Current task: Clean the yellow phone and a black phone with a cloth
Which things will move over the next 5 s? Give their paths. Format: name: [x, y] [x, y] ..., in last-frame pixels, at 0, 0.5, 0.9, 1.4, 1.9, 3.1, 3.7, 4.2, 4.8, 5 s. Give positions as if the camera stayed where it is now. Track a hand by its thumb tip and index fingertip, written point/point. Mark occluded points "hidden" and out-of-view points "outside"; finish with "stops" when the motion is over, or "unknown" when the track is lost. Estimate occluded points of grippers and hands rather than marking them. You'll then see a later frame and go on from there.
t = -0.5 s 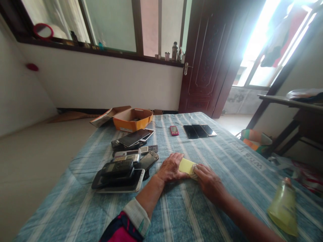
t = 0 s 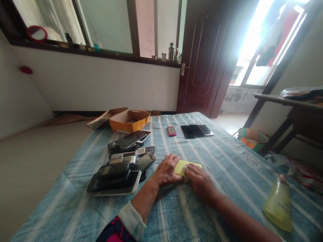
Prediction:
yellow phone: [186, 167] [190, 167] [191, 167] [186, 168] [188, 169] [188, 168] [188, 168] [185, 169] [184, 169] [195, 167]
small crumpled cloth: [186, 173] [177, 169] [175, 167] [191, 173] [200, 168] [198, 174] [197, 176] [182, 165] [181, 165] hidden
right hand: [189, 176]/[182, 174] [178, 177]/[175, 177] [173, 177]/[172, 176] [194, 177]/[187, 174] [203, 172]/[196, 167] [203, 174]/[198, 174] [201, 177]/[197, 177] [184, 167]/[181, 166] [183, 165]/[180, 166] [178, 167]/[173, 165]

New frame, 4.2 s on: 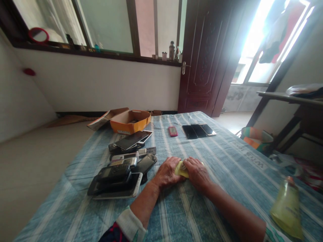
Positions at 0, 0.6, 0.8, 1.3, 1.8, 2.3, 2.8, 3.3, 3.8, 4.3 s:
yellow phone: [187, 170] [186, 171] [197, 168] [198, 169] [198, 169] [189, 171] [190, 171] [198, 170] [190, 170] [198, 169]
small crumpled cloth: [184, 166] [183, 166] hidden hidden hidden [180, 166] [196, 165] [178, 169] [195, 168] [178, 167]
left hand: [185, 179]/[183, 166] [184, 179]/[183, 159] [183, 178]/[182, 156] [183, 179]/[180, 154] [184, 178]/[180, 155] [185, 179]/[181, 157] [184, 181]/[183, 158] [182, 177]/[181, 157] stops
right hand: [186, 168]/[182, 167] [185, 166]/[182, 167] [179, 168]/[175, 166] [176, 168]/[170, 166] [178, 166]/[172, 164] [183, 166]/[178, 164] [199, 167]/[192, 163] [181, 169]/[174, 167] [200, 173]/[192, 167] [180, 170]/[173, 167]

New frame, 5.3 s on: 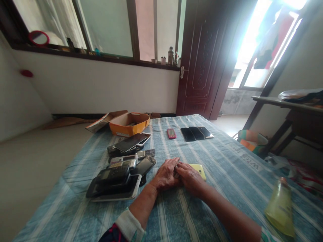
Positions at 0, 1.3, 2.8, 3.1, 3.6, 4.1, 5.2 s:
yellow phone: [195, 170] [187, 173] [186, 172] [187, 173] [185, 171] [192, 171] [194, 171]
small crumpled cloth: [176, 172] [189, 167] [190, 172] [193, 167] [186, 173] [177, 167] [174, 167]
left hand: [182, 184]/[180, 159] [182, 185]/[181, 161] [182, 184]/[182, 163] [181, 184]/[182, 163] [181, 184]/[182, 163] [181, 181]/[181, 160] [173, 172]/[178, 160]
right hand: [178, 175]/[171, 172] [192, 171]/[186, 167] [195, 179]/[186, 172] [196, 170]/[189, 166] [192, 178]/[184, 172] [178, 173]/[173, 166] [178, 178]/[173, 172]

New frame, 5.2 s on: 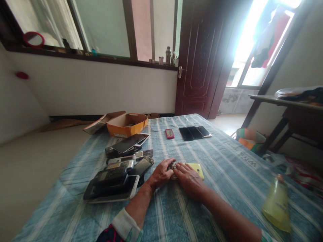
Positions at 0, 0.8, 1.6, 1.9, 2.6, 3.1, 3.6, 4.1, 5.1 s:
yellow phone: [192, 170] [191, 171] [185, 170] stops
small crumpled cloth: [173, 167] hidden [192, 169] [192, 165] [191, 165] [194, 172] [194, 172] [197, 172] [197, 170]
left hand: [171, 172]/[176, 160] [176, 160]/[177, 161] [179, 182]/[179, 161] [179, 180]/[179, 162] [179, 179]/[178, 161] [179, 179]/[178, 162] [180, 180]/[178, 164] stops
right hand: [177, 178]/[171, 172] [172, 181]/[165, 175] [195, 175]/[188, 167] [193, 168]/[190, 164] [194, 167]/[191, 167] [198, 174]/[194, 174] [198, 176]/[194, 173] [204, 175]/[196, 169] [206, 181]/[194, 169]

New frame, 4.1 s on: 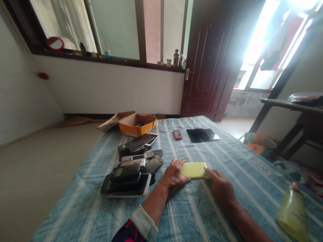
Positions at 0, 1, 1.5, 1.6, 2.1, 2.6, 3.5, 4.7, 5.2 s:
small crumpled cloth: [206, 173] [206, 172] [204, 165] [202, 164] [200, 162] [204, 171] [203, 168] [206, 164] [205, 163]
right hand: [213, 177]/[205, 171] [215, 183]/[202, 170] [209, 169]/[200, 168] [207, 166]/[199, 164] [203, 163]/[199, 161] [210, 173]/[203, 171] [207, 170]/[201, 169] [209, 164]/[204, 158] [209, 165]/[203, 161]

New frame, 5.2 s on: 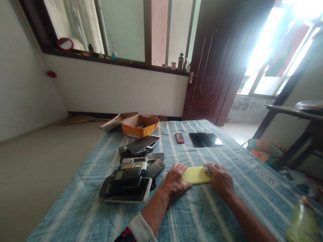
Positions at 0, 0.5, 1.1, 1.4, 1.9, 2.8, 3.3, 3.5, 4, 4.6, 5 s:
small crumpled cloth: [208, 169] [202, 162] [202, 163] [203, 164] [206, 170] [208, 177] [202, 164] [198, 161] [205, 170] [203, 165] [207, 172]
right hand: [212, 171]/[206, 167] [206, 162]/[201, 162] [206, 164]/[202, 163] [207, 165]/[202, 164] [211, 173]/[205, 171] [213, 180]/[206, 176] [206, 164]/[201, 164] [204, 162]/[198, 160] [211, 174]/[205, 170] [208, 167]/[202, 164] [212, 176]/[206, 173]

